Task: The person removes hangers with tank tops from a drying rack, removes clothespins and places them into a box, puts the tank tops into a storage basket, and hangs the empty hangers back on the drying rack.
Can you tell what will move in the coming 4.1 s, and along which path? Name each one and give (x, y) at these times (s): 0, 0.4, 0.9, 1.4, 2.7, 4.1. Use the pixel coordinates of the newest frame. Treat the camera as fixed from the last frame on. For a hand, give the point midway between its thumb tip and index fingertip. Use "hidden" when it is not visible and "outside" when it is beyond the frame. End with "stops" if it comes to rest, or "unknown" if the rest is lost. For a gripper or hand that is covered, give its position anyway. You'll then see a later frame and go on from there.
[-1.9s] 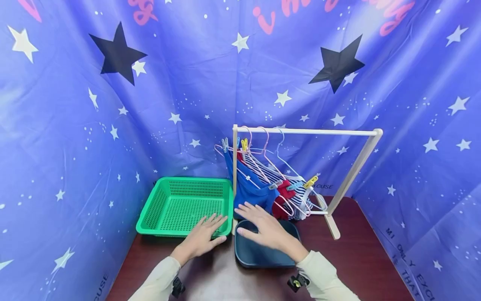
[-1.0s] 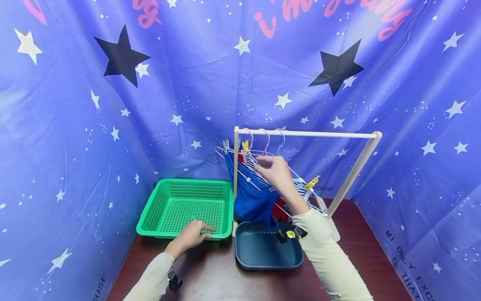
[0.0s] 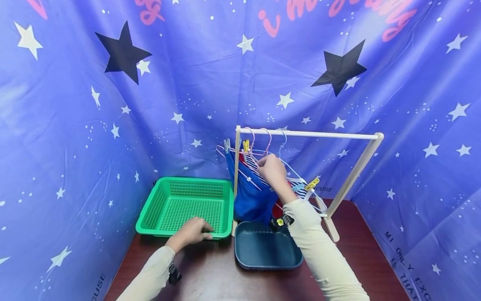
pink wire hanger: (251, 170) (251, 170) (251, 169) (251, 169) (254, 168) (274, 173)
blue tank top: (253, 197) (253, 197) (254, 196) (254, 196) (256, 195) (266, 199)
gray clothespin: (227, 145) (227, 145) (225, 146) (224, 146) (227, 145) (245, 149)
right hand: (264, 166) (265, 167) (265, 166) (266, 166) (271, 166) (295, 178)

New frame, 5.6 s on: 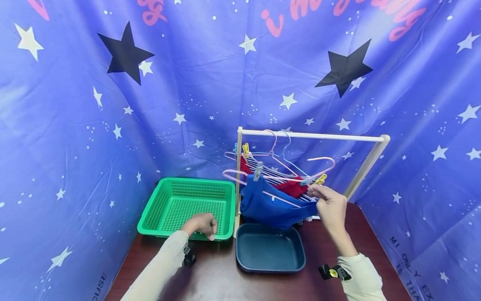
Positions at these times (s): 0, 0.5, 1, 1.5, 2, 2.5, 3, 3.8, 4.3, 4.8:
pink wire hanger: (289, 189) (273, 197) (267, 191) (266, 190) (266, 191) (266, 190) (266, 190) (263, 191) stops
blue tank top: (272, 207) (263, 216) (262, 216) stops
gray clothespin: (258, 171) (234, 188) (231, 182) (231, 182) (231, 181) (230, 181) (229, 183) (228, 186) stops
left hand: (220, 238) (220, 237) (221, 238) (220, 239) (220, 238) (221, 236) (229, 191) (232, 180) stops
right hand: (324, 191) (303, 194) (294, 190) (290, 188) (291, 188) (290, 187) (290, 189) (288, 190) stops

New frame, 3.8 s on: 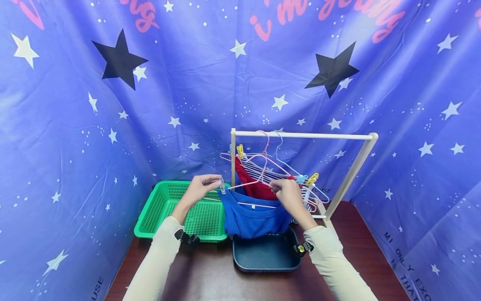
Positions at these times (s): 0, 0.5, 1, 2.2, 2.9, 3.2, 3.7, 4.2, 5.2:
blue tank top: (256, 217) (254, 218) (254, 218) (253, 218) (252, 218) (252, 217) (251, 216) (251, 217) (246, 209)
gray clothespin: (222, 186) (221, 188) (221, 188) (220, 187) (218, 187) (217, 184) (215, 183) (231, 193) hidden
left hand: (227, 180) (226, 180) (225, 181) (225, 180) (224, 180) (222, 177) (219, 175) (238, 187) (274, 228)

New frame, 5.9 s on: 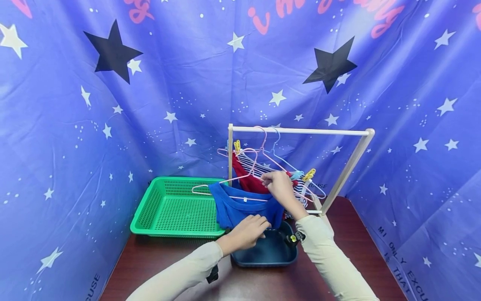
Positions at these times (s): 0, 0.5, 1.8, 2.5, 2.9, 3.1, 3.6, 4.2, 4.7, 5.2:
pink wire hanger: (249, 185) (247, 185) (246, 186) (245, 186) (244, 189) (243, 191) (242, 192) (242, 197) (239, 196) (238, 195)
blue tank top: (243, 207) (245, 212) (245, 212) (245, 213) (243, 214) (241, 215) (238, 214) (236, 212) (230, 200) (226, 199)
gray clothespin: hidden hidden hidden hidden hidden hidden (271, 213) (262, 214) stops
left hand: (275, 232) (279, 249) (268, 255) (267, 257) (266, 257) (266, 257) (264, 257) (263, 253) (263, 220) (271, 218)
right hand: (272, 182) (271, 182) (269, 182) (268, 183) (265, 186) (263, 191) (258, 195) (251, 193) stops

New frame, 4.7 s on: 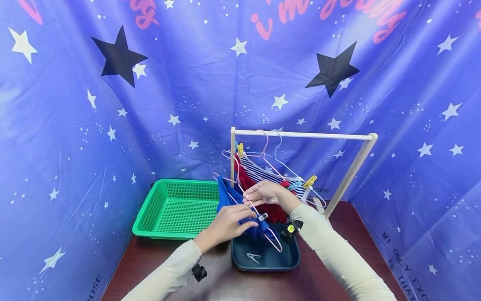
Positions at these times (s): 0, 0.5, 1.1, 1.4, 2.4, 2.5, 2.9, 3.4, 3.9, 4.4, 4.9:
blue tank top: (232, 202) (227, 202) (225, 205) (226, 205) (224, 204) stops
left hand: (264, 223) (272, 221) (273, 219) (273, 218) (272, 217) (272, 217) (272, 218) (272, 217) (271, 215) stops

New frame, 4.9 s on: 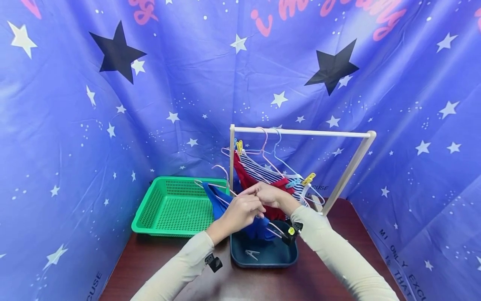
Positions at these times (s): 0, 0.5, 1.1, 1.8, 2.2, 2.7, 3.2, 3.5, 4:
pink wire hanger: (231, 197) (232, 196) (235, 193) (233, 189) (235, 185) stops
blue tank top: (221, 204) (224, 206) (230, 206) (234, 209) (236, 207) (239, 208) stops
gray clothespin: hidden hidden hidden hidden hidden (268, 238) (274, 250) stops
left hand: (269, 210) (269, 215) (270, 222) (274, 229) (274, 234) (277, 239) (281, 251) stops
right hand: (252, 201) (254, 199) (255, 195) (256, 189) (256, 184) stops

